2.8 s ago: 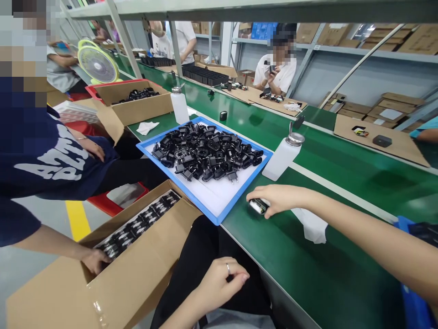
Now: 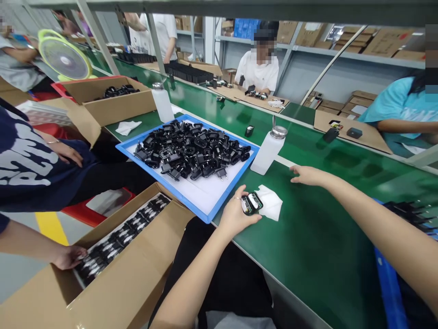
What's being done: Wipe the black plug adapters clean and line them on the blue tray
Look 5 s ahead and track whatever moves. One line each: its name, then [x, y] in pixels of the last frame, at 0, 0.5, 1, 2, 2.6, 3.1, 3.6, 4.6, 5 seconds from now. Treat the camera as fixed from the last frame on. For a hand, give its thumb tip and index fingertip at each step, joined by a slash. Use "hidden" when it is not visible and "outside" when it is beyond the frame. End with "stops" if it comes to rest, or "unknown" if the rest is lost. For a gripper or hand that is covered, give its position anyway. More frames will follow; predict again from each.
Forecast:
white wiping cloth: [270, 203] [270, 203] [270, 203] [284, 184] [281, 120] [279, 123] [280, 122] [289, 232] [319, 265]
black plug adapter: [249, 131] [249, 131] [297, 145] [302, 245] [295, 247] [292, 247] [293, 253] [298, 270] [303, 262]
left hand: [259, 215]/[245, 184] [249, 219]/[238, 196] [243, 213]/[242, 199] [304, 259]/[290, 216] [300, 253]/[290, 217] [299, 253]/[290, 217] [300, 253]/[290, 216] [294, 249]/[271, 200] [293, 249]/[280, 202]

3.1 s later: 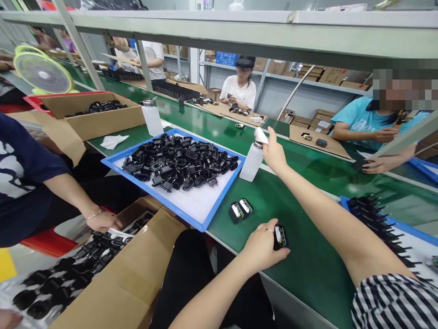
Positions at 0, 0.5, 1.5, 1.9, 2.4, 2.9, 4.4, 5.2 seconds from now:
white wiping cloth: [261, 136] [262, 136] [287, 245] [315, 270] [271, 198] stops
black plug adapter: [280, 237] [280, 239] [281, 250] [283, 241] [257, 245] [241, 233] [247, 230] [247, 230]
left hand: [289, 251]/[278, 219] [290, 251]/[278, 218] [284, 249]/[261, 205] [284, 249]/[268, 206] [254, 253]/[256, 227] [241, 241]/[243, 219] [247, 235]/[246, 223] [227, 229]/[228, 223]
right hand: [265, 142]/[269, 126] [264, 144]/[266, 125] [286, 242]/[279, 214] [317, 253]/[300, 225] [253, 183]/[249, 175] [211, 183]/[209, 176] [254, 234]/[249, 228] [257, 235]/[248, 222]

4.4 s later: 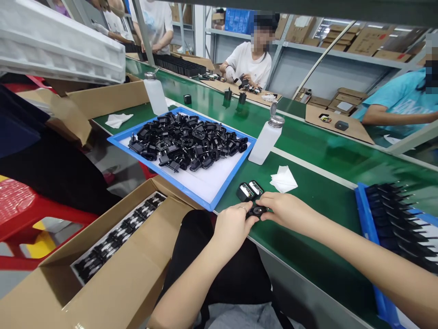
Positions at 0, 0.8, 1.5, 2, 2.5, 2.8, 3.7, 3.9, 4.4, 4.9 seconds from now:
black plug adapter: [245, 193] [245, 193] [245, 193] [246, 192] [245, 184] [244, 184] [249, 179] [248, 180] [246, 180] [251, 176]
black pronged adapter cap: hidden hidden [227, 168] [261, 165] [254, 174] [249, 181] [249, 178] [248, 178] [246, 179] [250, 175]
left hand: [255, 216]/[255, 204] [235, 209]/[236, 204] [229, 161]/[226, 161] [253, 200]/[244, 181] [246, 189]/[244, 176] [244, 188]/[243, 173] [248, 188]/[244, 183] [247, 187]/[243, 185] [247, 186]/[244, 177] [247, 187]/[248, 179]
right hand: [263, 215]/[258, 209] [266, 216]/[257, 203] [244, 175]/[242, 160] [258, 162]/[258, 164] [256, 177]/[252, 172] [252, 182]/[245, 179] [251, 186]/[246, 182] stops

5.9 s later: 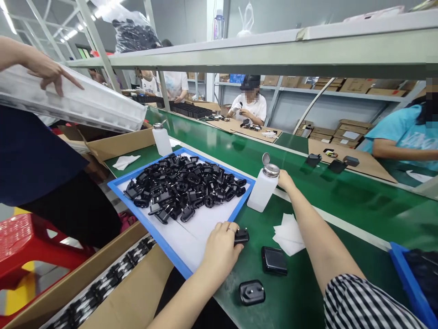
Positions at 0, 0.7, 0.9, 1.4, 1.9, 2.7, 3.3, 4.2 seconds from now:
black plug adapter: [274, 260] [274, 255] [273, 255] [269, 261] [291, 302] [303, 319] [297, 315] [292, 320]
black plug adapter: hidden [350, 229] [371, 246] [317, 232] [259, 230] [260, 232] stops
black pronged adapter cap: hidden hidden hidden hidden hidden hidden [294, 276] [304, 320]
left hand: [238, 243]/[240, 232] [282, 295]/[282, 265] [276, 284]/[273, 261] [292, 290]/[293, 260] outside/[321, 310] outside/[304, 307] outside/[301, 298] outside/[297, 298]
right hand: [270, 177]/[272, 170] [315, 225]/[349, 174] [320, 231]/[371, 176] [291, 228]/[290, 210] [252, 232]/[254, 220] [203, 202]/[206, 200] [286, 262]/[280, 262] [308, 328]/[299, 313]

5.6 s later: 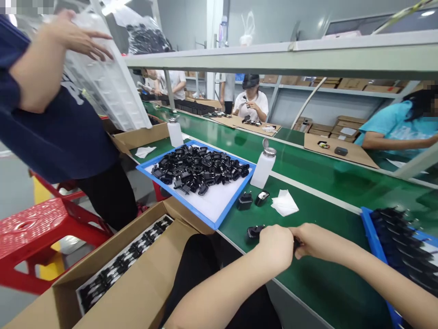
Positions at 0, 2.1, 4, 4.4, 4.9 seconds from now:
black plug adapter: [296, 243] hidden [269, 227] [271, 236] [271, 235]
black pronged adapter cap: [296, 241] hidden [270, 225] [272, 233] [272, 233]
black pronged adapter cap: hidden hidden [194, 186] [204, 188] [243, 203]

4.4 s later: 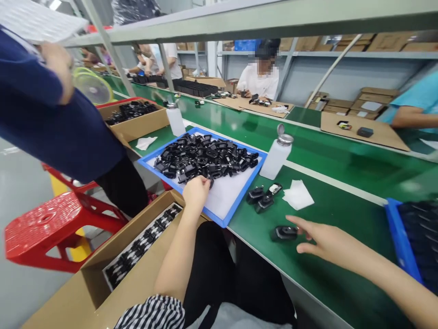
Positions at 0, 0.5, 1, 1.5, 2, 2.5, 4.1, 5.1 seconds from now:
black plug adapter: [255, 195] [255, 195] [255, 195] [255, 195] [255, 195] [255, 195] [255, 195] [270, 200]
black plug adapter: [284, 234] [284, 233] [285, 233] [265, 212] [267, 213] [267, 213] [267, 213] [270, 220]
black plug adapter: [264, 202] [264, 202] [264, 202] [264, 202] [264, 202] [264, 202] [264, 202] [271, 209]
black plug adapter: [274, 190] [274, 190] [274, 190] [274, 190] [299, 241] [301, 251] [311, 251] [271, 232]
black pronged adapter cap: [265, 199] [265, 199] [265, 199] [265, 199] [265, 199] [265, 199] [265, 199] [272, 208]
black pronged adapter cap: [255, 192] [255, 192] [255, 192] [255, 192] [255, 192] [255, 192] [255, 192] [270, 197]
black pronged adapter cap: [285, 231] [285, 231] [285, 230] [266, 209] [266, 209] [266, 209] [266, 209] [270, 218]
black pronged adapter cap: [209, 183] [253, 200] [329, 229] [287, 173] [308, 217] [319, 244] [315, 249] [274, 231]
left hand: [207, 180]/[207, 184] [311, 229]/[306, 242] [287, 240]/[281, 225] [266, 217]/[262, 203] [289, 251]/[289, 238] [302, 260]/[298, 239] [300, 262]/[303, 256] [279, 243]/[264, 192]
right hand: [299, 240]/[286, 219] [300, 240]/[295, 221] [332, 228]/[324, 224] [285, 172]/[287, 175] [310, 217]/[308, 218] [325, 246]/[320, 241] [311, 257]/[302, 253] [280, 203]/[272, 191]

